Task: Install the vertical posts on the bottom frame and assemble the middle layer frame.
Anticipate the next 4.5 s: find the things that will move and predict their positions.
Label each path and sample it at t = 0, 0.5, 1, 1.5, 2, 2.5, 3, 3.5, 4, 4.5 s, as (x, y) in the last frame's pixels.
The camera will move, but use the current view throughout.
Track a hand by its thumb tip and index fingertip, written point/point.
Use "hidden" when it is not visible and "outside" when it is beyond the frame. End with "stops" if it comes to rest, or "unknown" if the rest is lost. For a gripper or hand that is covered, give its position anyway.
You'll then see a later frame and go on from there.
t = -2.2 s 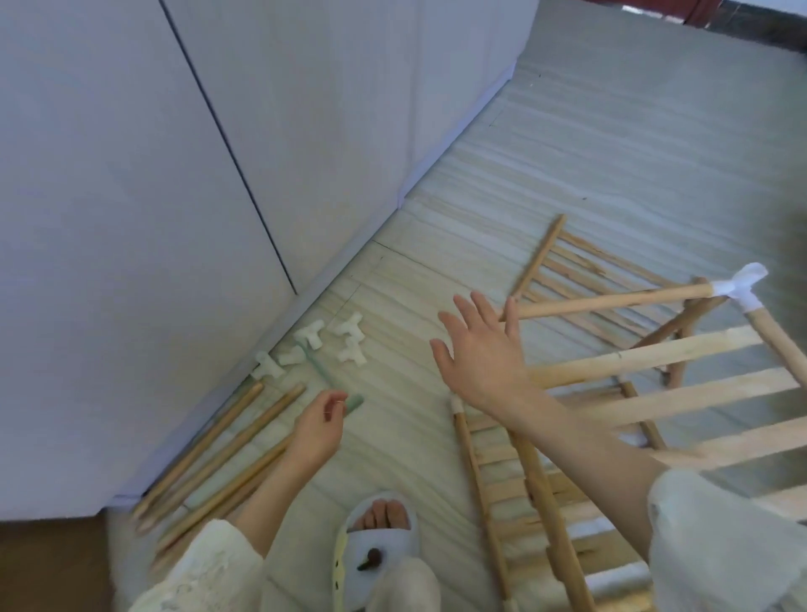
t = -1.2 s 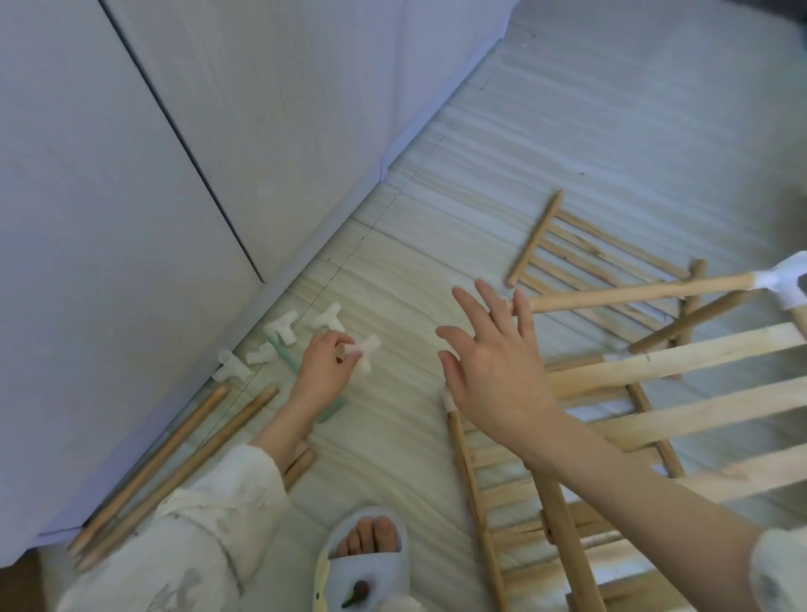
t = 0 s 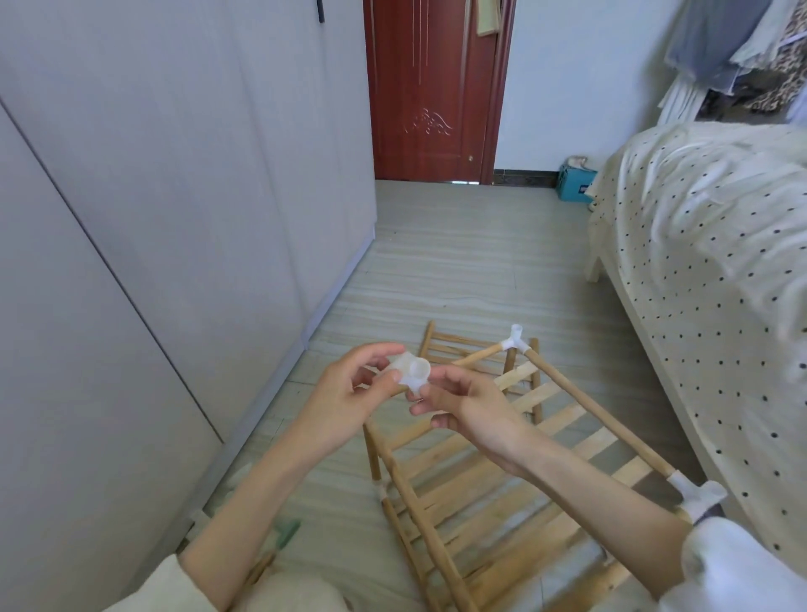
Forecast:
white plastic corner connector: (410, 371) (391, 386) (352, 382) (359, 386) (357, 389) (365, 384) (366, 384) (361, 384) (370, 379) (382, 382)
slatted wooden shoe rack frame: (530, 486) (530, 486) (530, 486) (510, 466) (506, 464) (508, 463) (511, 464) (513, 464) (517, 463) (520, 465)
left hand: (401, 369)/(408, 349) (397, 366)/(390, 356) (351, 382)/(346, 371) (352, 392)/(354, 379) (349, 395)/(356, 378) (358, 384)/(356, 365) (359, 384)/(357, 370) (355, 385)/(347, 364) (366, 378)/(360, 355) (380, 379)/(382, 370)
right hand: (414, 388)/(408, 378) (388, 391)/(382, 393) (400, 385)/(390, 387) (384, 398)/(375, 381) (390, 383)/(388, 378) (392, 381)/(390, 377) (392, 386)/(390, 377) (398, 379)/(398, 373) (403, 381)/(402, 378) (405, 388)/(403, 385)

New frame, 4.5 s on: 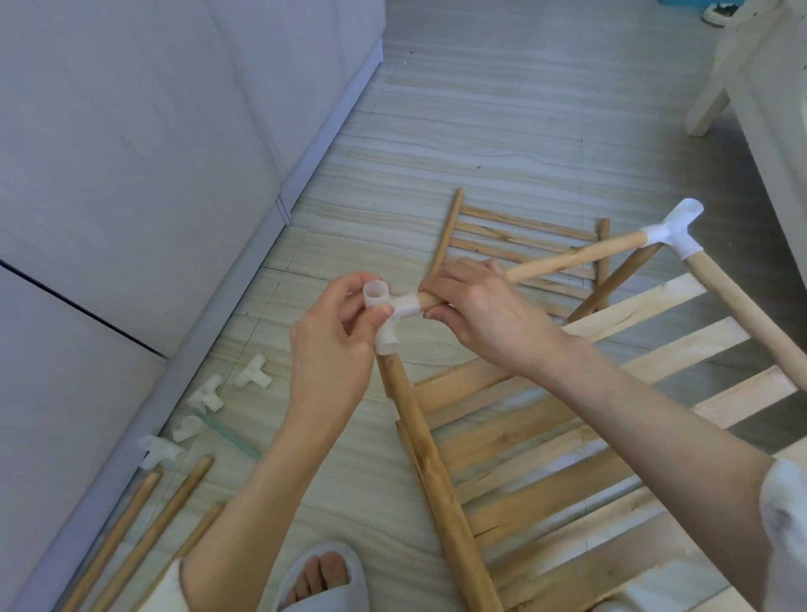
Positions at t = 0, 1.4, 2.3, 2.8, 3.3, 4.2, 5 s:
white plastic corner connector: (387, 312) (388, 305) (386, 302) (387, 304) (401, 315) (415, 458) (419, 460)
slatted wooden shoe rack frame: (605, 435) (578, 412) (610, 413) (606, 415) (626, 425) (575, 331) (575, 331)
left hand: (384, 301)/(388, 285) (375, 322)/(395, 310) (397, 290)/(396, 286) (397, 298)/(398, 298) (405, 309)/(409, 305) (426, 445)/(412, 426) (427, 379)/(458, 389)
right hand: (428, 312)/(424, 303) (372, 300)/(380, 307) (384, 384)/(415, 386) (395, 382)/(420, 392) (400, 373)/(429, 392) (506, 467)/(497, 414) (489, 466)/(520, 449)

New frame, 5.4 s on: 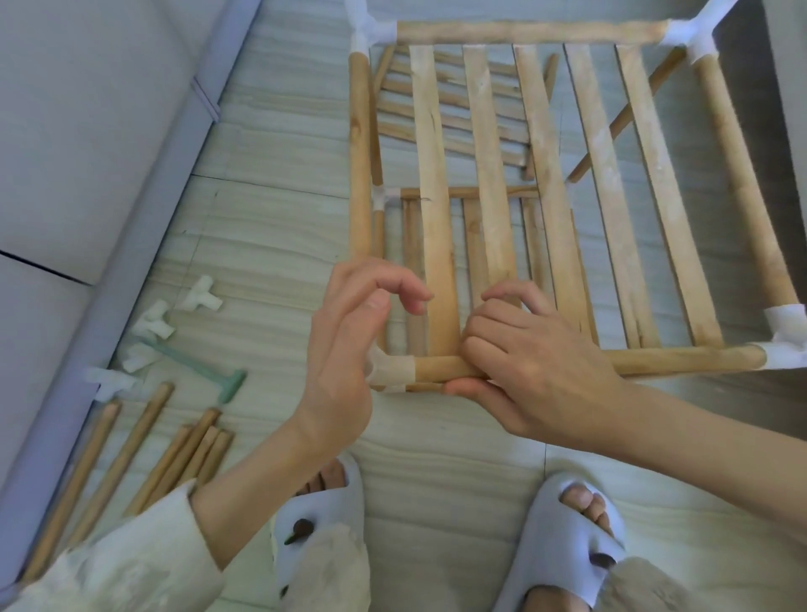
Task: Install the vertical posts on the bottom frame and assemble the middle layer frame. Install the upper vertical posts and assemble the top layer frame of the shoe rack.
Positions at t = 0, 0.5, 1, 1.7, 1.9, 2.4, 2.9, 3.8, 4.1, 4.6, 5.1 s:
white plastic corner connector: (386, 370) (349, 324) (324, 299) (326, 308) (322, 333) (329, 351) (328, 344) (335, 329) stops
slatted wooden shoe rack frame: (542, 208) (520, 211) (489, 215) (488, 218) (478, 232) (480, 232) (485, 233) (525, 195) (519, 202) stops
left hand: (378, 287)/(427, 296) (336, 279)/(375, 252) (332, 243)/(335, 199) (356, 211)/(352, 176) (348, 240)/(361, 224) (336, 240)/(358, 256) (337, 243)/(352, 249) (207, 421)/(244, 389) (81, 558)/(116, 513) (203, 494)/(148, 458) (203, 491)/(162, 458)
right hand: (441, 363)/(480, 355) (431, 343)/(454, 330) outside/(788, 283) (755, 287)/(697, 285) (749, 293)/(700, 289) (679, 318)/(723, 277) (632, 363)/(640, 305) (435, 383)/(459, 364) (210, 498)/(214, 442) (248, 460)/(255, 435) (262, 462)/(275, 442)

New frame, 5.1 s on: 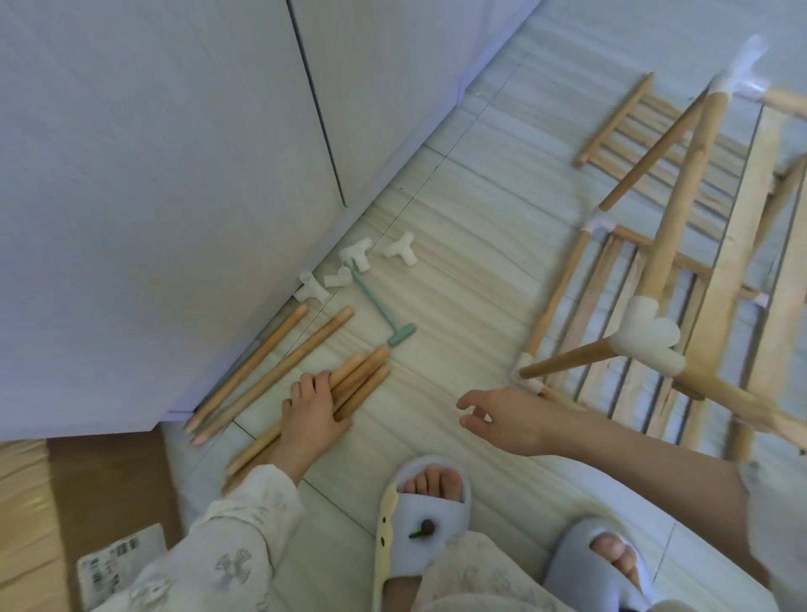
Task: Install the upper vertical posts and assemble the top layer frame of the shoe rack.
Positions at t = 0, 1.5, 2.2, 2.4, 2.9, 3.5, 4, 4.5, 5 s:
wooden rod: (325, 410) (329, 412) (245, 379) (253, 371) (265, 364) hidden hidden hidden hidden
wooden rod: (313, 406) (317, 415) (240, 376) (250, 366) (260, 358) hidden outside outside outside
wooden rod: (296, 411) (309, 417) (235, 375) (247, 363) (255, 355) hidden (757, 286) outside outside
wooden rod: (247, 367) (247, 367) (229, 376) (241, 366) (249, 355) outside (635, 274) (789, 242) (728, 251)
left hand: (351, 412)/(327, 369) (366, 400)/(334, 373) (269, 368)/(257, 352) (270, 357)/(266, 347) (289, 344)/(278, 332) unknown
right hand: (456, 413)/(454, 401) (467, 420)/(469, 423) (471, 418)/(471, 423) (473, 420)/(475, 426) (463, 405)/(466, 412) outside outside outside outside

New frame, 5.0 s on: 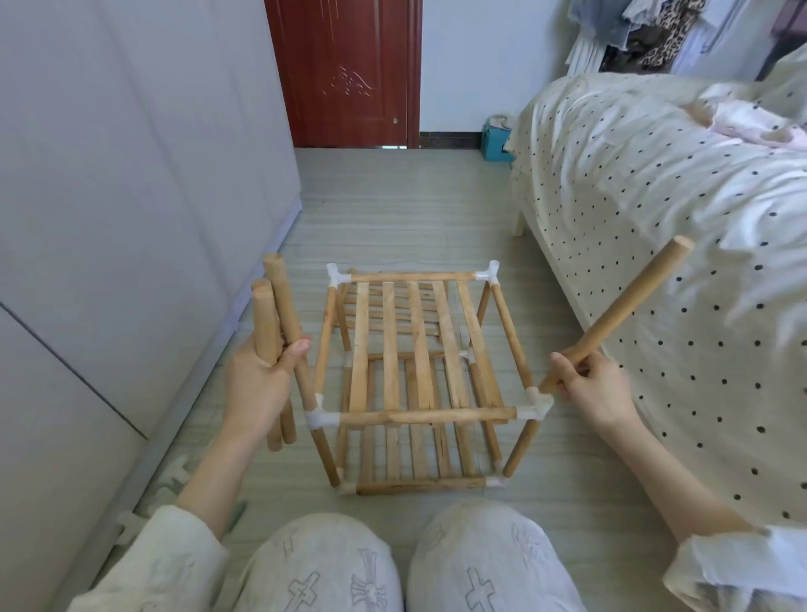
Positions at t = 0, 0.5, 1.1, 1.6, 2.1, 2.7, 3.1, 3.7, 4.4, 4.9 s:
white plastic corner connector: (320, 415) (320, 415) (320, 415) (320, 415) (320, 415) (320, 415) (342, 431) (343, 434) (542, 444) (573, 407)
slatted wooden shoe rack frame: (420, 360) (420, 360) (420, 360) (420, 360) (420, 360) (420, 360) (420, 360) (428, 357) (439, 363) (434, 368)
wooden rod: (614, 315) (586, 331) (586, 330) (592, 329) (592, 331) (588, 337) (596, 311) (595, 307) (555, 228) (507, 210)
wooden rod: (293, 332) (295, 333) (296, 331) (297, 328) (294, 325) (295, 325) (316, 346) (324, 347) (593, 359) (618, 321)
wooden rod: (277, 360) (281, 361) (281, 363) (278, 342) (269, 347) (267, 357) (290, 410) (245, 472) (314, 427) (312, 463)
wooden rod: (269, 366) (273, 368) (274, 370) (279, 353) (264, 356) (266, 364) (284, 409) (237, 465) (309, 432) (311, 463)
left hand: (306, 335)/(304, 330) (308, 336)/(312, 330) (308, 342)/(314, 332) (309, 327)/(306, 329) (301, 326)/(303, 319) (297, 331)/(292, 321) (325, 383)/(327, 372) (276, 426)/(279, 416) (334, 418)/(353, 389) (343, 442)/(360, 423)
right hand: (551, 351)/(552, 362) (545, 368)/(546, 375) (540, 373)/(545, 385) (576, 283)/(585, 323) (561, 303)/(574, 341) (569, 319)/(567, 348) (560, 324)/(568, 332) (332, 446)/(341, 413) (527, 443)/(531, 428) (564, 416)/(565, 413)

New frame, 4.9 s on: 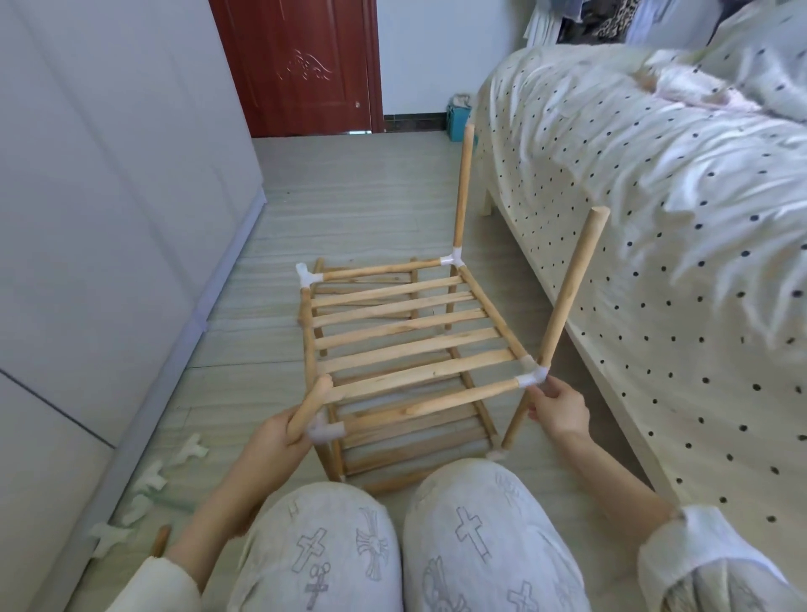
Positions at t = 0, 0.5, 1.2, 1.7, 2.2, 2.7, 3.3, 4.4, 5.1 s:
white plastic corner connector: (533, 375) (527, 378) (527, 378) (516, 327) (484, 272) (488, 266) (457, 264) (427, 269) (427, 269)
slatted wooden shoe rack frame: (403, 351) (401, 343) (401, 343) (386, 343) (405, 354) (406, 353) (400, 362) stops
wooden rod: (463, 187) (451, 188) (451, 188) (390, 180) (315, 199) (323, 197) (270, 217) (250, 220) (250, 220)
wooden rod: (571, 288) (567, 291) (567, 291) (543, 245) (499, 196) (503, 193) (463, 187) (436, 195) (436, 195)
wooden rod: (280, 454) (231, 317) (280, 354) (364, 369) (580, 336) (583, 327) (590, 314) stops
wooden rod: (277, 454) (254, 335) (274, 421) (303, 435) (336, 436) (345, 441) (239, 380) (206, 388) (248, 372)
left hand: (312, 431)/(327, 410) (279, 284)/(292, 269) (304, 408)/(307, 389) (319, 428)/(348, 393) (353, 425)/(392, 395) (362, 432)/(393, 411) (253, 324)/(260, 363) (218, 349)/(221, 382) (268, 332)/(271, 357)
right hand: (529, 386)/(531, 383) (312, 404)/(327, 397) (308, 407)/(303, 414) (390, 427)/(376, 421) (536, 338)/(553, 378) (532, 351)/(557, 385) (514, 392)/(546, 394) (406, 435)/(399, 408) (407, 442)/(400, 418)

